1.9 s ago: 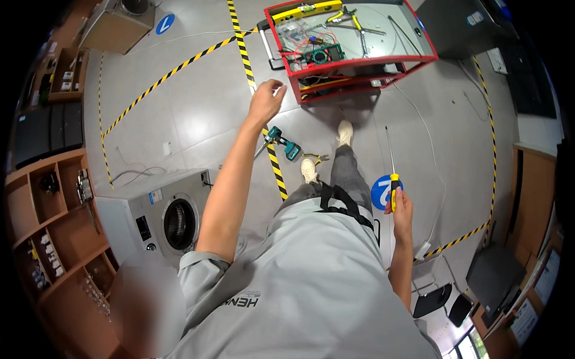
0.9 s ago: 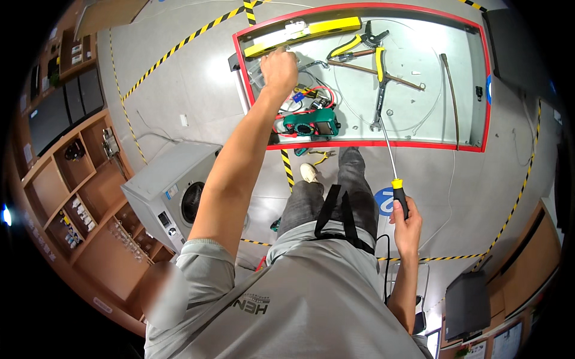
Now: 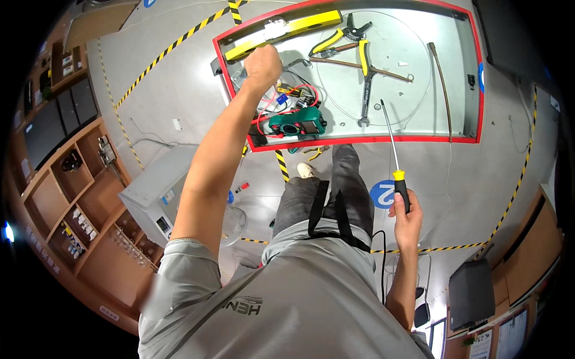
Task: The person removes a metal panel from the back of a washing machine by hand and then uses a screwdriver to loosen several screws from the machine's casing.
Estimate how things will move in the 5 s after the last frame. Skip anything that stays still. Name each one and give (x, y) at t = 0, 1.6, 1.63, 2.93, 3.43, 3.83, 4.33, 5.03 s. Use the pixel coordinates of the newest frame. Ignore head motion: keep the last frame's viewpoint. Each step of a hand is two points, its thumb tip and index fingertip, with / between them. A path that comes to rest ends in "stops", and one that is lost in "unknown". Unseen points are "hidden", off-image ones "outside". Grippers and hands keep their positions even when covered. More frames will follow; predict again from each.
long screwdriver with yellow and black handle: (398, 174) (175, 256) (172, 254) (86, 158) (87, 159) (85, 172) (95, 181) (121, 178)
small silver screw: hidden (200, 262) (198, 259) (93, 172) (92, 181) (94, 191) (103, 197) (119, 191)
left hand: (273, 60)/(271, 61) (197, 261)/(197, 258) (196, 259)/(195, 256) (94, 173)/(94, 172) (93, 183)/(93, 182) (94, 192)/(94, 191) (104, 198)/(104, 197) (115, 197)/(118, 195)
right hand: (397, 195)/(396, 192) (192, 266)/(187, 260) (189, 264)/(184, 258) (86, 162)/(88, 156) (84, 159)/(86, 156) (83, 169)/(83, 172) (92, 180)/(93, 179) (120, 180)/(123, 177)

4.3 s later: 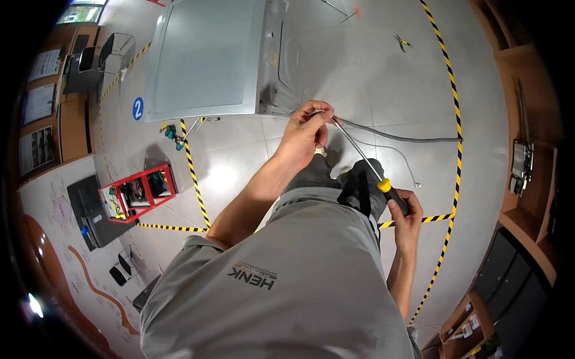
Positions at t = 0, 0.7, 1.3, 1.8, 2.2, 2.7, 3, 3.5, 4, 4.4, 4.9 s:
long screwdriver with yellow and black handle: (384, 184) (346, 120) (308, 94) (297, 107) (292, 118) (283, 120) stops
small silver screw: (332, 118) (296, 105) (255, 102) (237, 130) (238, 132) (224, 124) (222, 125) (226, 124) (229, 121) (231, 119) hidden
left hand: (328, 111)/(329, 116) (294, 98)/(292, 97) (240, 81)/(230, 78) (236, 76)/(227, 79) (229, 83)/(220, 84) (222, 92)/(212, 92) (208, 95)/(198, 95) (204, 99)/(195, 96) (242, 119)/(232, 117) (238, 120)/(226, 121) (243, 115)/(232, 113)
right hand: (389, 201)/(395, 194) (359, 114)/(351, 116) (318, 92)/(314, 91) (308, 102)/(300, 100) (305, 113)/(296, 111) (296, 117)/(289, 113) stops

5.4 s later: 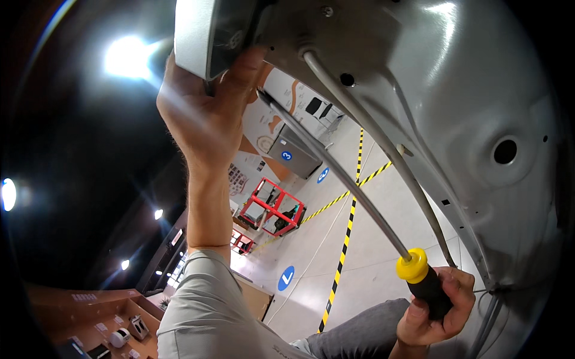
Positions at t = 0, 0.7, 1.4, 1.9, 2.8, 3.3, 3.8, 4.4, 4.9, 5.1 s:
long screwdriver with yellow and black handle: (411, 263) (429, 267) (427, 281) (506, 327) hidden hidden hidden hidden hidden hidden
left hand: (254, 45)/(233, 27) (205, 59)/(244, 47) (197, 41)/(256, 43) (243, 40)/(270, 33) (243, 28)/(244, 21) outside (470, 257)/(464, 220) outside outside/(444, 358) outside/(434, 356)
right hand: (416, 306)/(451, 271) (430, 310)/(461, 278) (422, 321)/(443, 301) outside/(496, 331) unknown

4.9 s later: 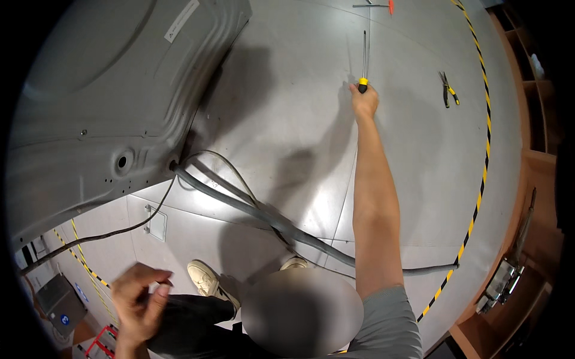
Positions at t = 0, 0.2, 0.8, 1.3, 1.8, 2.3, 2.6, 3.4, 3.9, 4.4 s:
long screwdriver with yellow and black handle: (364, 81) (356, 80) (378, 82) (248, 188) (152, 269) (143, 269) (153, 273) (153, 267) (112, 277) hidden
small silver screw: hidden hidden hidden hidden hidden (142, 283) (64, 264) (51, 274) hidden hidden
left hand: (164, 284)/(163, 277) (182, 287)/(179, 277) (178, 283)/(176, 272) (188, 256)/(194, 242) (152, 277)/(158, 271) (134, 289)/(136, 280) (63, 271)/(59, 253) (52, 280)/(47, 268) unknown
right hand: (353, 87)/(359, 88) (347, 88)/(355, 90) (369, 88)/(376, 90) (232, 211)/(235, 202) (160, 278)/(149, 264) (148, 288)/(142, 269) (155, 293)/(149, 267) (157, 282)/(145, 259) (121, 292)/(112, 270) unknown

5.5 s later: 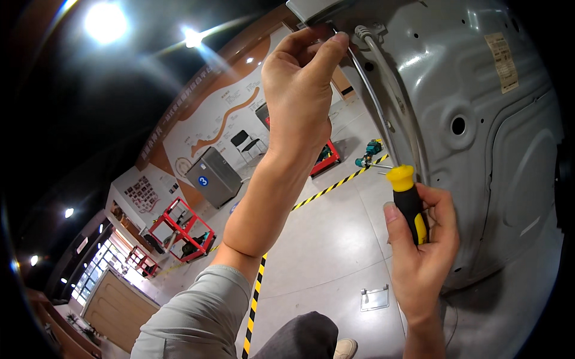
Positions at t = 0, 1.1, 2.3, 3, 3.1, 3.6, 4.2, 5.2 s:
long screwdriver with yellow and black handle: (401, 176) (418, 159) (409, 161) (413, 162) (413, 161) (418, 161) (414, 162) (418, 161)
small silver screw: (333, 28) (336, 25) (341, 26) (343, 27) (343, 26) (341, 22) (339, 24) (346, 27)
left hand: (343, 39)/(328, 35) (398, 98)/(399, 111) (387, 78)/(388, 90) (386, 70)/(387, 83) (386, 69)/(387, 83) (381, 57)/(385, 72) (378, 52)/(377, 69) (314, 15)/(303, 5)
right hand: (390, 209)/(411, 196) (416, 205)/(438, 186) (405, 201)/(425, 191) (415, 198)/(427, 195) (418, 197)/(425, 198) (421, 196)/(433, 192) (428, 192)/(423, 195) (414, 192)/(422, 188)

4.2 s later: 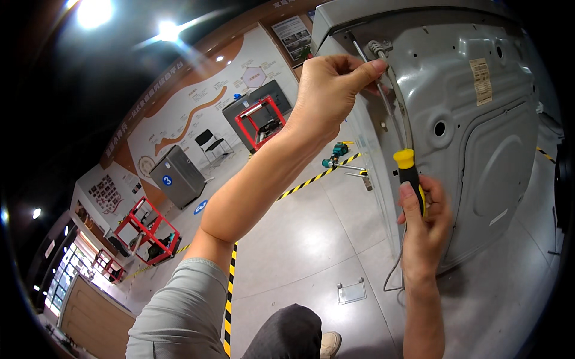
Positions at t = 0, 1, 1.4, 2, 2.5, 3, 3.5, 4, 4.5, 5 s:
long screwdriver with yellow and black handle: (404, 157) (404, 157) (403, 158) (401, 161) (405, 156) (411, 155) (394, 156) (404, 153) (411, 147) (404, 151)
left hand: (383, 64)/(377, 77) (334, 22)/(319, 10) (342, 40)/(323, 6) (345, 42)/(322, 6) (344, 44)/(319, 5) (346, 46)/(322, 7) (340, 39)/(321, 19) (392, 92)/(394, 107) (390, 82)/(398, 99) (334, 34)/(324, 36)
right hand: (416, 182)/(408, 186) (401, 183)/(406, 181) (395, 183)/(407, 180) (395, 170)/(406, 171) (398, 161)/(400, 163) (396, 159)/(413, 156) (389, 155)/(381, 165) (390, 168)/(404, 163) (437, 184)/(424, 174) (407, 196)/(416, 186)

